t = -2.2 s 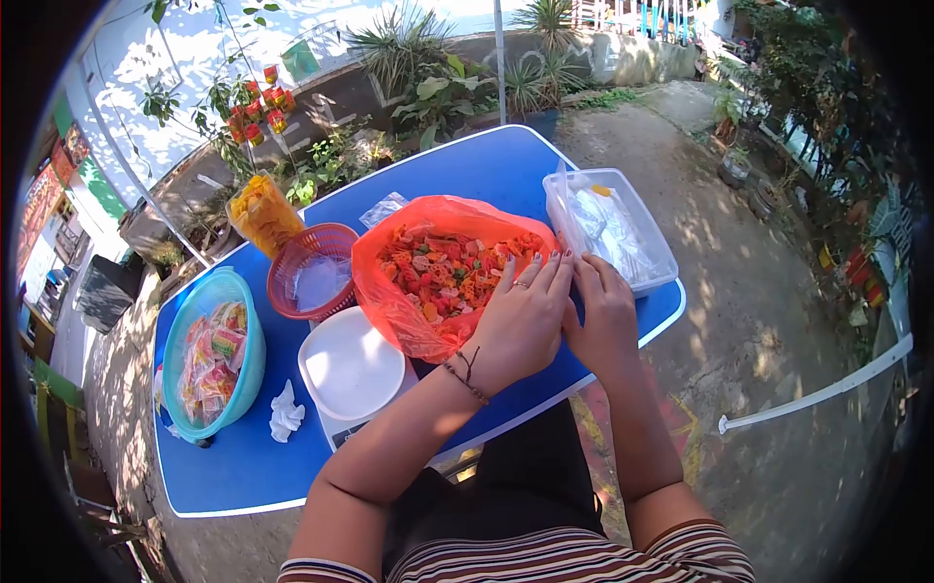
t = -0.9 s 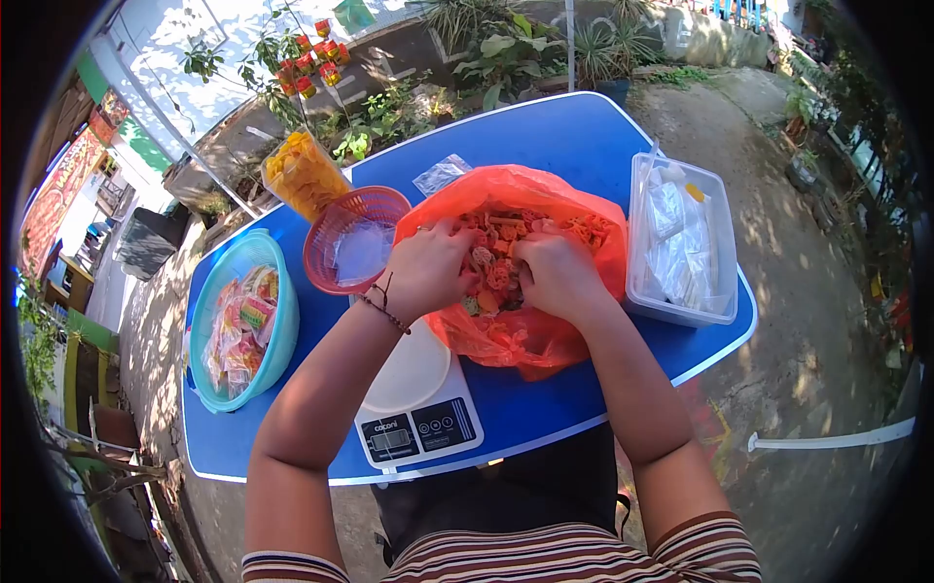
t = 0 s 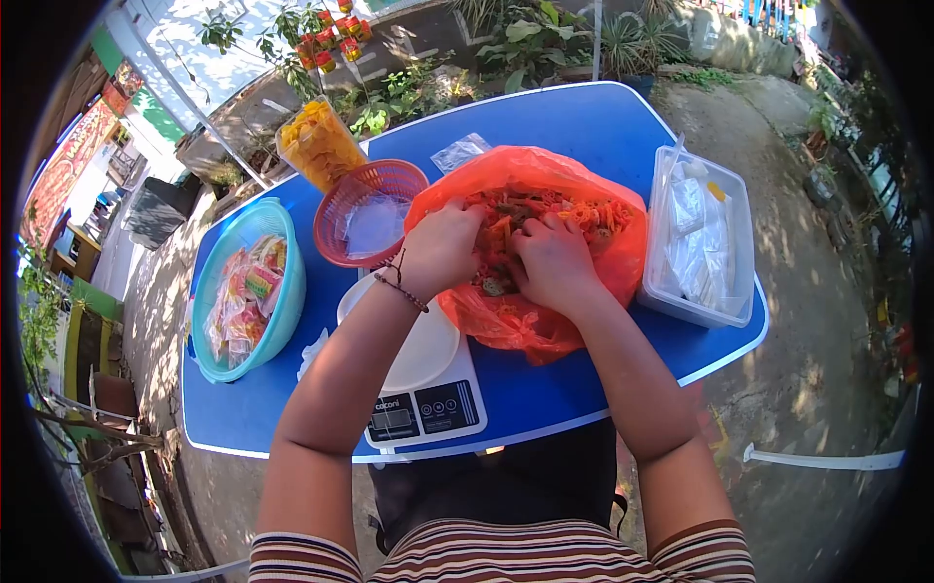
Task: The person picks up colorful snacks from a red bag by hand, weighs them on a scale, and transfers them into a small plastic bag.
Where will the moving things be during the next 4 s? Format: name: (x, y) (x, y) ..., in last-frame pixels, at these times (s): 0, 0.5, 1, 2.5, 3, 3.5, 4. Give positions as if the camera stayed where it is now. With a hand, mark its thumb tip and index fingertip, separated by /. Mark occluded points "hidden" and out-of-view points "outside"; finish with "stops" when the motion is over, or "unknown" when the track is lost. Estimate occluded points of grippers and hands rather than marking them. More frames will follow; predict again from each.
short yellow spiral snack: hidden hidden hidden hidden (541, 225) (477, 264) (411, 306)
left hand: (470, 256)/(474, 226) (458, 264)/(473, 256) (459, 267)/(473, 258) (470, 259)/(471, 237) (458, 274)/(456, 230) (377, 295)/(382, 289) (358, 308)/(356, 307)
right hand: (523, 268)/(523, 253) (561, 221)/(559, 202) (554, 237)/(554, 214) (525, 270)/(515, 248) (510, 242)/(523, 231) (413, 270)/(413, 283) (410, 301)/(382, 273)

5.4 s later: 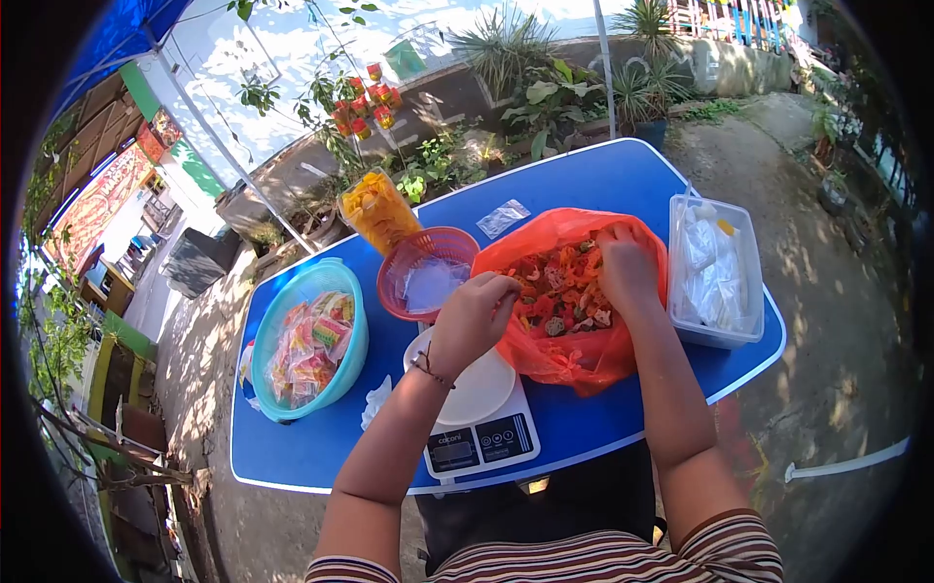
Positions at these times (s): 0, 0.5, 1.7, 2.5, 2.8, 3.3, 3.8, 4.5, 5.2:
long red spiral snack: hidden hidden (477, 286) (431, 349) (439, 380) (440, 388) stops
long yellow spiral snack: hidden hidden (536, 265) (478, 376) stops
left hand: (511, 298)/(516, 293) (525, 297)/(523, 291) (470, 294)/(471, 287) (410, 340)/(415, 328) (418, 364)/(428, 351) (404, 352)/(401, 335) (392, 343)/(384, 331) (403, 349)/(396, 335) (475, 326)/(477, 308)
right hand: (608, 260)/(601, 242) (567, 288)/(559, 278) (540, 283)/(535, 275) (482, 359)/(481, 354) (486, 351)/(482, 347) (521, 300)/(516, 292) (521, 301)/(516, 295) (555, 270)/(551, 263) (567, 268)/(561, 261)

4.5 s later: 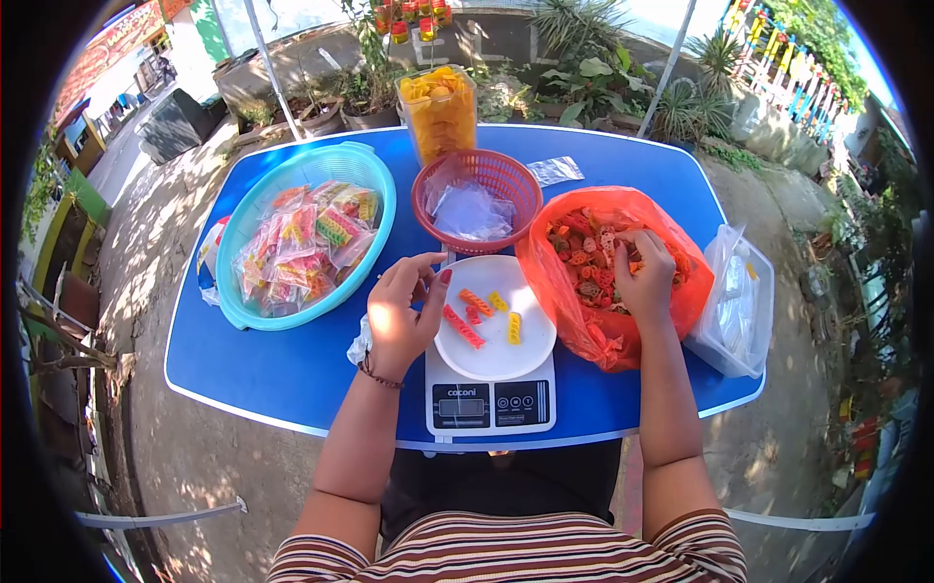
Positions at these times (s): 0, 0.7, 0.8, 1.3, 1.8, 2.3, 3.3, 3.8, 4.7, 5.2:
small clear zip bag: hidden hidden hidden hidden hidden hidden (465, 210) (467, 213) (463, 275) (482, 310)
orange spiral snack: hidden hidden hidden hidden hidden (601, 252) hidden hidden (513, 302) (511, 285)
left hand: (444, 276)/(442, 257) (544, 276)/(556, 258) (571, 268)/(582, 250) (587, 276)/(593, 262) (589, 274)/(594, 264) (591, 260)/(590, 258) (454, 249)/(460, 237) (455, 265)/(461, 249) (449, 250)/(464, 234) (490, 311)/(491, 295)
right hand: (622, 246)/(621, 239) (631, 249)/(627, 240) (635, 250)/(631, 241) (632, 270)/(628, 255) (636, 273)/(632, 257) (639, 248)/(638, 236) (489, 217)/(481, 199) (493, 217)/(485, 195) (498, 297)/(474, 276) (503, 333)/(489, 321)

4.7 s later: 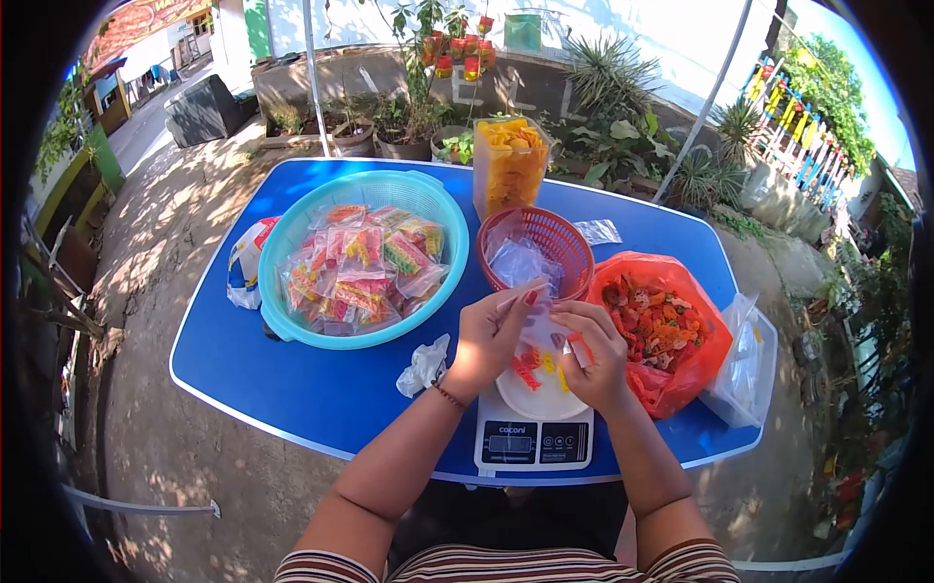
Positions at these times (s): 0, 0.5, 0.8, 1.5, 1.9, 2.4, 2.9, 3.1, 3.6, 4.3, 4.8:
small clear zip bag: (537, 321) (557, 354) (564, 354) (565, 350) (557, 359) (542, 331) (543, 329) (544, 342) (553, 352) (514, 315) (524, 322)
long red spiral snack: (525, 375) (525, 375) (525, 375) (525, 375) (525, 375) (525, 375) (525, 375) (526, 375) (526, 375) (527, 375) (564, 325)
orange spiral snack: (582, 350) (586, 334) (591, 333) hidden hidden hidden (585, 323) (566, 341) (541, 336) (504, 329) (508, 337)
left hand: (528, 297)/(538, 283) (558, 356)/(566, 342) (559, 352)/(568, 338) (552, 356)/(573, 337) (567, 389)/(585, 323) (550, 348)/(545, 279) (550, 348)/(551, 281) (554, 359)/(560, 295) (562, 361)/(574, 311) (546, 322)/(518, 262) (538, 331)/(535, 274)
right hand: (565, 344)/(553, 323) (574, 376)/(566, 364) (578, 375)/(571, 359) (565, 363)/(570, 355) (568, 362)/(570, 350) (572, 356)/(574, 340) (601, 335)/(595, 323) (584, 339)/(580, 327) (567, 355)/(569, 342) (531, 389)/(531, 355) (584, 332)/(583, 324)

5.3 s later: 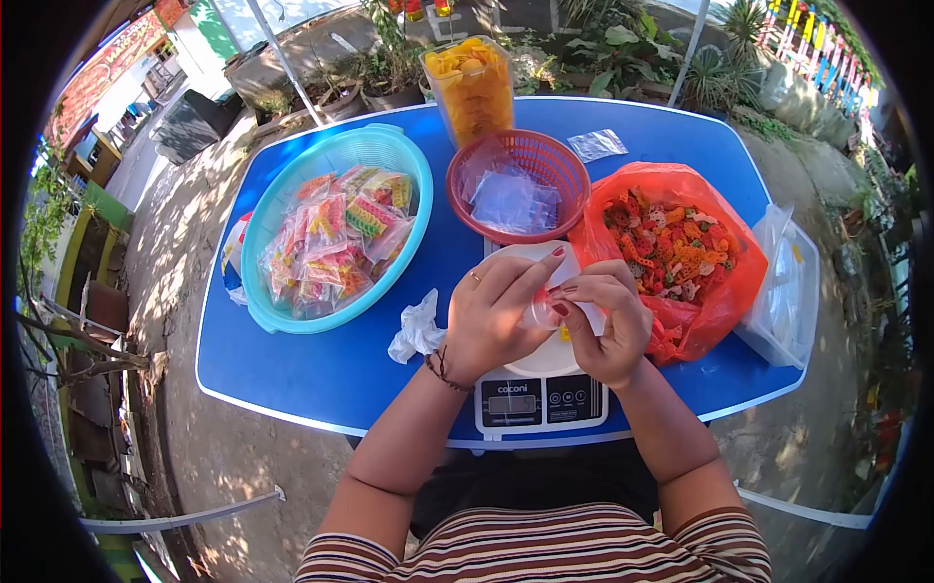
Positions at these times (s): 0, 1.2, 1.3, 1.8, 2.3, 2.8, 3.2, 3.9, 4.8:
small clear zip bag: (540, 309) (542, 294) (544, 280) (493, 238) (497, 247) (527, 273) (541, 274) (541, 276) (548, 277)
orange spiral snack: hidden hidden hidden (537, 303) (546, 270) (579, 254) (577, 258) (542, 281) (552, 293)
left hand: (556, 307)/(562, 253) (562, 317)/(552, 227) (553, 313)/(549, 241) (498, 245)/(493, 225) (495, 241)/(503, 242) (513, 254)/(526, 252) (526, 264)/(532, 256) (526, 267)/(534, 253) (542, 286)/(542, 265)
right hand: (557, 301)/(566, 289) (564, 298)/(559, 280) (578, 289)/(576, 267) (546, 316)/(542, 300) (563, 281)/(556, 270) (604, 259)/(605, 241) (600, 264)/(613, 250) (566, 286)/(571, 264) (570, 276)/(573, 265)

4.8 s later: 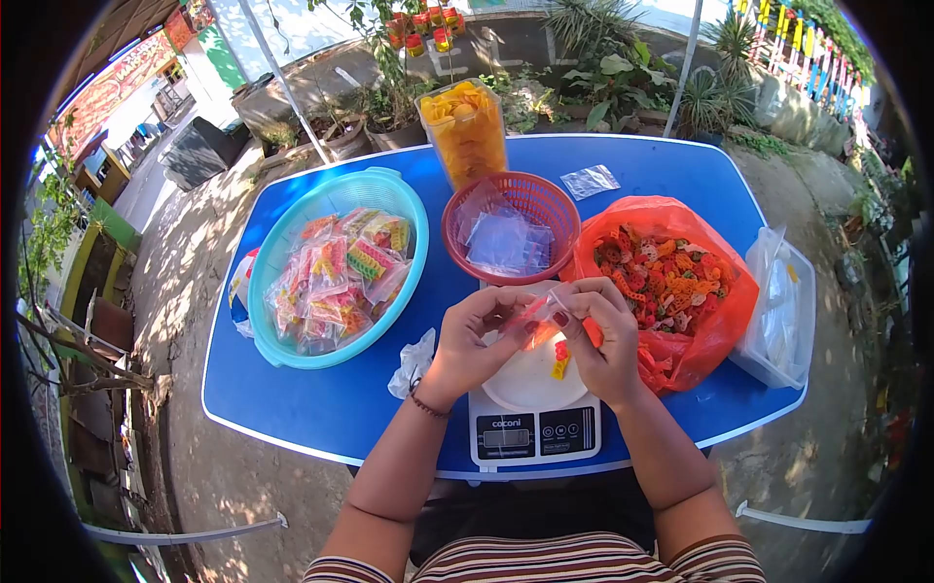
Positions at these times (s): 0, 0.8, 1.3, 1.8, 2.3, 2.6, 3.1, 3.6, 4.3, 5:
small clear zip bag: (537, 318) (522, 299) (528, 315) (498, 287) (532, 313) (537, 322) (492, 292) (520, 306) (527, 318) (539, 333)
long yellow spiral snack: (559, 367) (559, 367) (559, 367) (565, 347) (556, 341) (556, 341) (558, 329) (580, 293) (536, 315) (550, 327)
short yellow spiral snack: hidden (568, 292) (531, 319) (496, 289) hidden hidden hidden hidden hidden hidden
left hand: (531, 326)/(531, 306) (508, 301)/(506, 285) (516, 311)/(518, 291) (480, 279)/(485, 274) (524, 319)/(526, 292) (531, 329)/(533, 303) (485, 291)/(482, 274) (521, 312)/(514, 279) (515, 312)/(522, 296) (524, 316)/(528, 306)
right hand: (557, 316)/(560, 305) (584, 295)/(575, 286) (558, 326)/(548, 304) (583, 355)/(568, 338) (578, 314)/(592, 298) (562, 324)/(569, 307) (560, 334)/(556, 316) (593, 297)/(587, 280) (556, 320)/(558, 310) (564, 323)/(569, 318)

